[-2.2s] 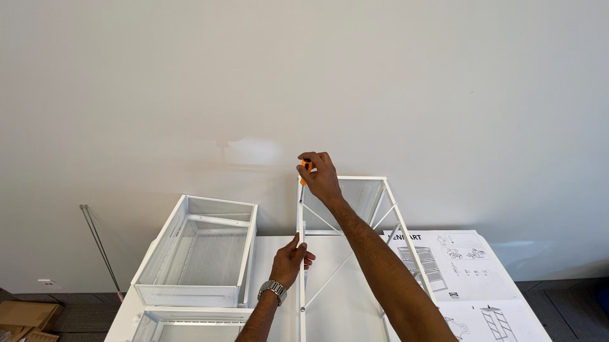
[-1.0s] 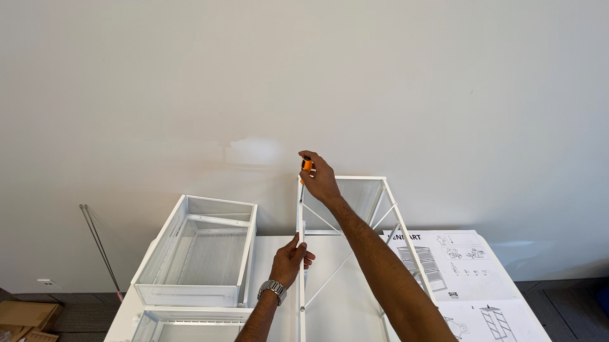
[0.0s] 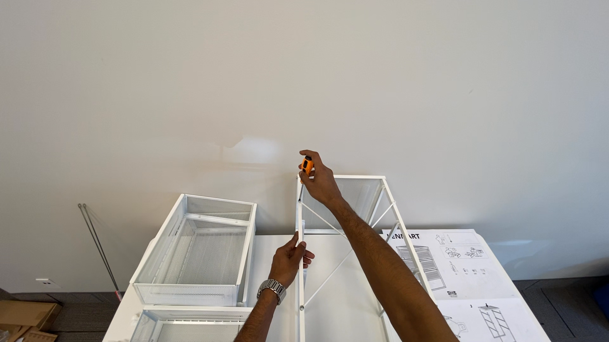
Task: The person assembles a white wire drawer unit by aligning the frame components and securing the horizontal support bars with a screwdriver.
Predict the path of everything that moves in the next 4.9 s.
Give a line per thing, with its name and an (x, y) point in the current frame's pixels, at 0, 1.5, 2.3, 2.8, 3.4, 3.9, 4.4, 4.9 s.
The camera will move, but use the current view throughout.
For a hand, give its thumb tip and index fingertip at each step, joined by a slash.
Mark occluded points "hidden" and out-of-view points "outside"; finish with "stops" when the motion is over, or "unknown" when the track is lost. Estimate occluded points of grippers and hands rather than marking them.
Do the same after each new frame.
orange-handled screwdriver: (306, 171) (318, 164) (438, 184) (518, 265) outside outside outside outside
white metal drawer unit frame: (354, 258) (351, 259) (360, 272) (354, 270) (347, 264) (341, 263) (342, 264) (340, 269)
small metal screw: (300, 199) (302, 196) (395, 199) (468, 262) outside outside hidden hidden
right hand: (302, 173)/(300, 154) (314, 164)/(318, 145) (444, 178)/(461, 165) (530, 261)/(546, 254) outside/(472, 340) outside/(448, 334) outside outside

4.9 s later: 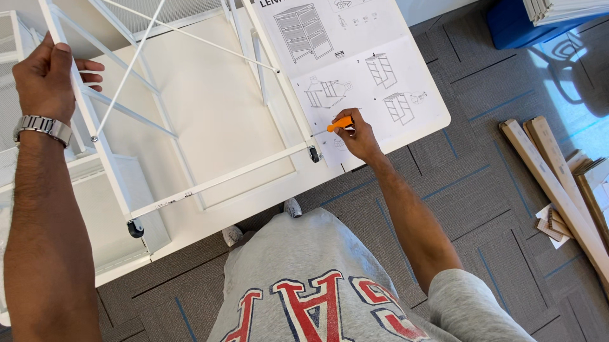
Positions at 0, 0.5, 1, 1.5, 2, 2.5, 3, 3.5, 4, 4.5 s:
orange-handled screwdriver: (336, 125) (340, 125) (352, 129) (352, 105) (327, 21) (309, 46) (308, 50) (309, 56) (281, 49) (149, 76)
white metal drawer unit frame: (176, 66) (177, 68) (177, 69) (184, 61) (183, 55) (175, 49) (183, 45) (176, 53) (148, 56) (151, 55)
left hand: (65, 48)/(80, 44) (66, 50)/(83, 41) (65, 49)/(82, 40) (65, 44)/(76, 36) (66, 46)/(58, 32) (77, 97)/(74, 78) (102, 130)/(98, 115) (125, 169)/(138, 155) (129, 177)/(140, 157) (130, 176)/(142, 157)
right hand: (336, 128)/(339, 118) (340, 128)/(344, 116) (352, 128)/(360, 118) (353, 105)/(365, 95) (340, 21)/(351, 11) (322, 41)/(321, 31) (323, 46)/(325, 35) (324, 54)/(330, 39) (287, 46)/(307, 13) (149, 68)/(159, 21)

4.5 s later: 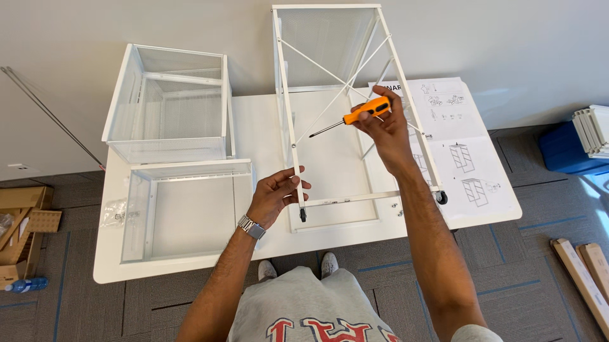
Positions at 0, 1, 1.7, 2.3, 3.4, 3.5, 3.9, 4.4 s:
orange-handled screwdriver: (356, 116) (306, 110) stops
right hand: (364, 111)/(378, 88) (302, 114)/(296, 72) (288, 111)/(288, 86) (301, 106)/(297, 82) (294, 113)/(307, 90) (298, 110)/(306, 91) (304, 110)/(303, 91) (295, 111)/(299, 88)

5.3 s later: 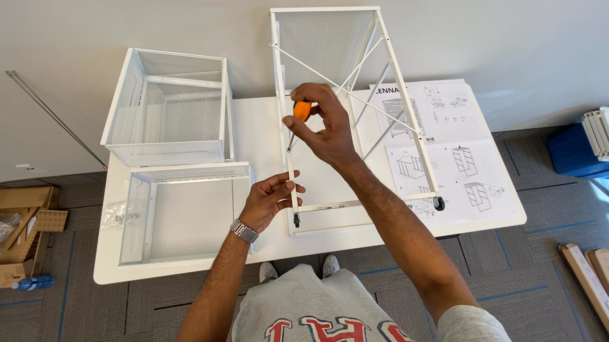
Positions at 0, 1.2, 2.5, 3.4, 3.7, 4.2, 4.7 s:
right hand: (289, 113)/(292, 94) (295, 109)/(296, 91) (299, 111)/(294, 89) (301, 110)/(294, 85) (284, 114)/(294, 89) (293, 113)/(303, 87) (287, 111)/(297, 91)

